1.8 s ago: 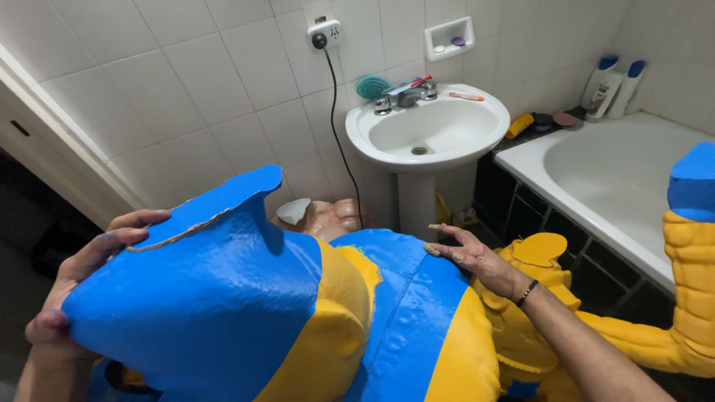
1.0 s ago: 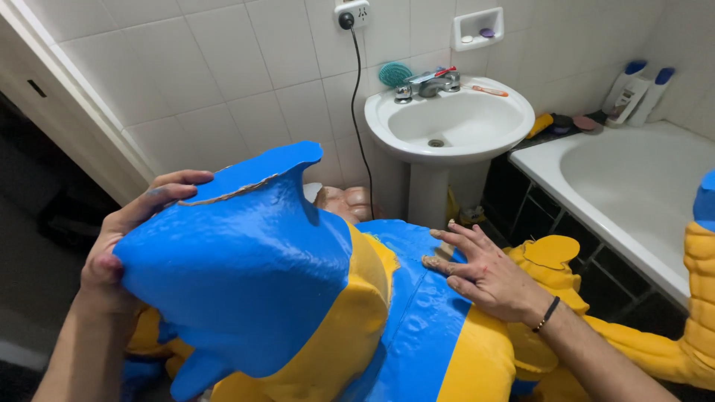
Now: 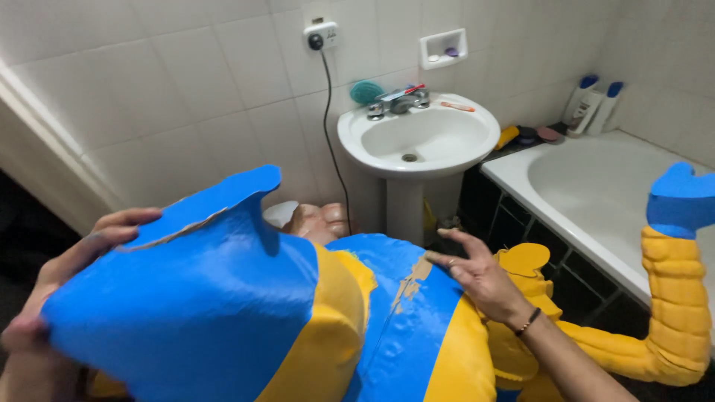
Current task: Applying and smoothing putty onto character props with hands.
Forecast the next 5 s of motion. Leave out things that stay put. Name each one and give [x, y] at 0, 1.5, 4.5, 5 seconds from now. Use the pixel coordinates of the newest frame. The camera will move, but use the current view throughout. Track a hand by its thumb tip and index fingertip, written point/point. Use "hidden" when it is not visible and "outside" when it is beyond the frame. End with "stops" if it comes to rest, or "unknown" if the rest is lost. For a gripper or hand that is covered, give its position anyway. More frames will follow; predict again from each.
left hand: [15, 325]/[139, 236] [46, 314]/[157, 227] unknown
right hand: [455, 268]/[433, 255] [433, 281]/[417, 268] [450, 302]/[438, 284] [407, 294]/[384, 295]

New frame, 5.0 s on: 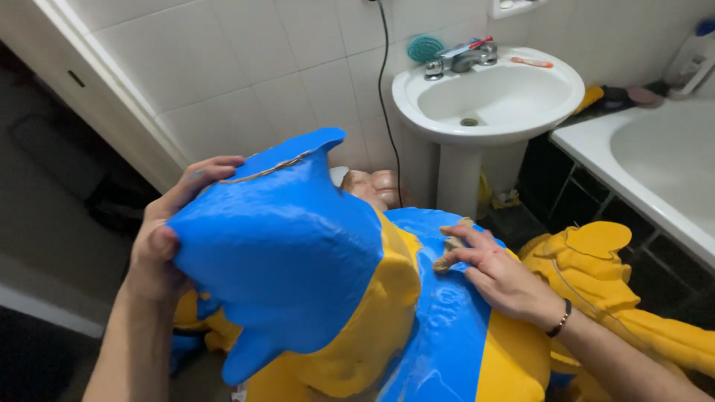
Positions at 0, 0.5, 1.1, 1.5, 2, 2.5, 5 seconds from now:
large blue and yellow character bust: [357, 285] [349, 298] [336, 315] [335, 316] [327, 327] [331, 333] [330, 276]
left hand: [160, 233]/[232, 177] [155, 243]/[234, 180] [160, 243]/[240, 177] [159, 243]/[239, 175] [175, 232]/[240, 170] [184, 230]/[243, 169] [154, 183]/[207, 167]
right hand: [468, 276]/[443, 274] [467, 270]/[441, 260] [456, 342]/[422, 325] [471, 274]/[449, 257] [444, 351]/[415, 320] [448, 359]/[425, 331] [512, 326]/[501, 308]

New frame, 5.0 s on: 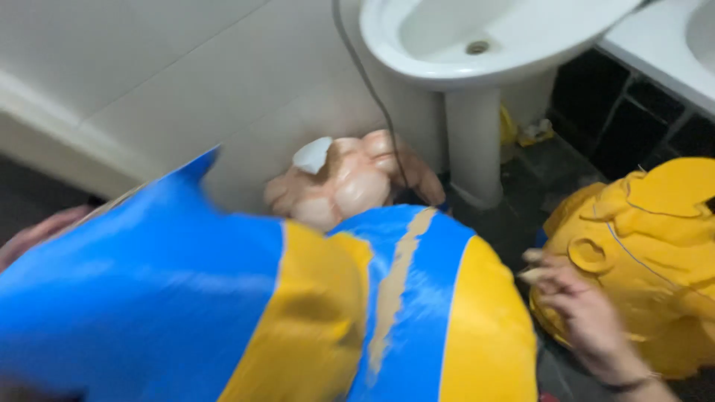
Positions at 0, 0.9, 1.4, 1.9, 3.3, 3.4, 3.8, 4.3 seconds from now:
large blue and yellow character bust: [279, 313] outside outside outside outside outside outside outside
right hand: [546, 302]/[529, 280] outside outside outside outside outside outside outside

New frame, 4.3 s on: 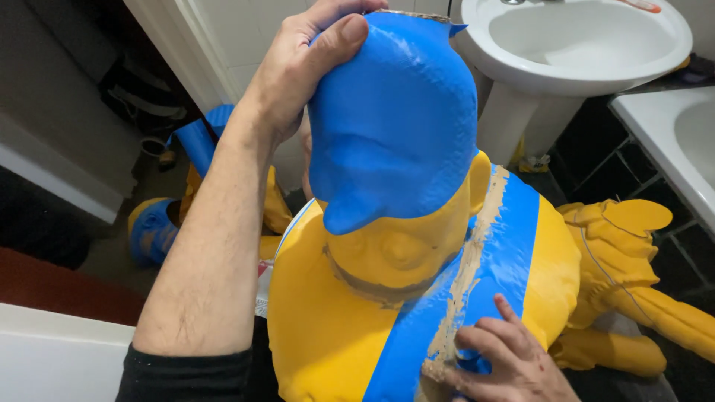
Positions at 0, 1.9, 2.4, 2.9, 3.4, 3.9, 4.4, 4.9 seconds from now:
large blue and yellow character bust: [413, 223] hidden hidden [372, 202] [428, 196] [435, 199] [453, 196] [456, 190]
right hand: [456, 392]/[436, 370] [434, 342]/[432, 338] [427, 311]/[426, 317] [563, 229]/[548, 211] [523, 193]/[496, 186] [527, 220]/[505, 208] [531, 209]/[496, 202] [537, 236]/[500, 233]

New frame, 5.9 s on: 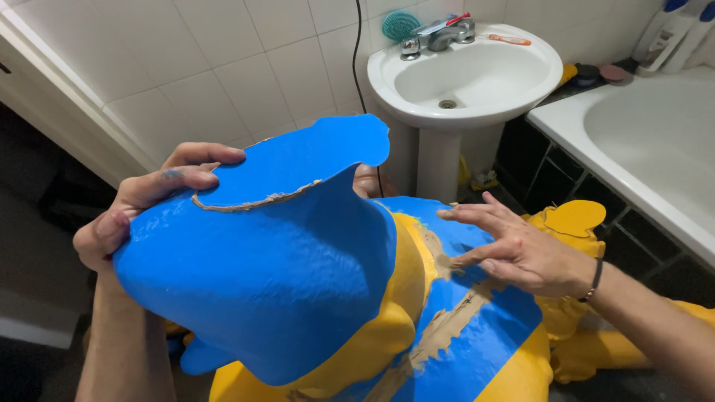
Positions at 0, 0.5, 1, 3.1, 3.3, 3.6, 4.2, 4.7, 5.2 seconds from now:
large blue and yellow character bust: [352, 279] [346, 278] [343, 281] hidden [311, 282] [330, 272] [354, 270] [352, 274] [358, 277]
right hand: [482, 271]/[456, 273] [490, 304]/[456, 290] [483, 278]/[459, 268] [500, 300]/[494, 282] [530, 256]/[522, 229] [544, 242]/[531, 217] [465, 218]/[441, 218] [474, 232]/[445, 231] [469, 231]/[440, 224]

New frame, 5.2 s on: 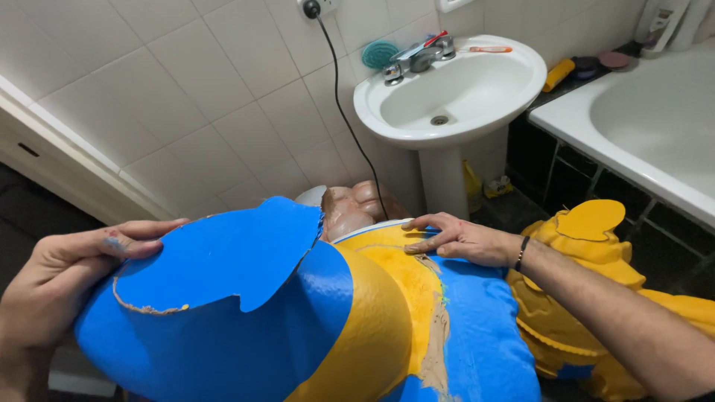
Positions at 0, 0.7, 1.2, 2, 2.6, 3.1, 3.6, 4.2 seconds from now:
large blue and yellow character bust: [324, 318] [320, 323] [319, 326] [315, 323] [316, 322] [312, 333] [312, 333] [325, 320]
left hand: [111, 258]/[154, 255] [108, 265]/[158, 253] [114, 265]/[164, 250] [115, 265]/[161, 245] [112, 263]/[166, 240] [120, 252]/[170, 233] [118, 254]/[174, 232] [157, 208]/[184, 193]
right hand: [438, 257]/[410, 252] [462, 298]/[430, 290] [472, 330]/[444, 325] [468, 319]/[440, 304] [465, 334]/[432, 312] outside/[455, 395] [516, 367]/[480, 353] [516, 326]/[547, 273]

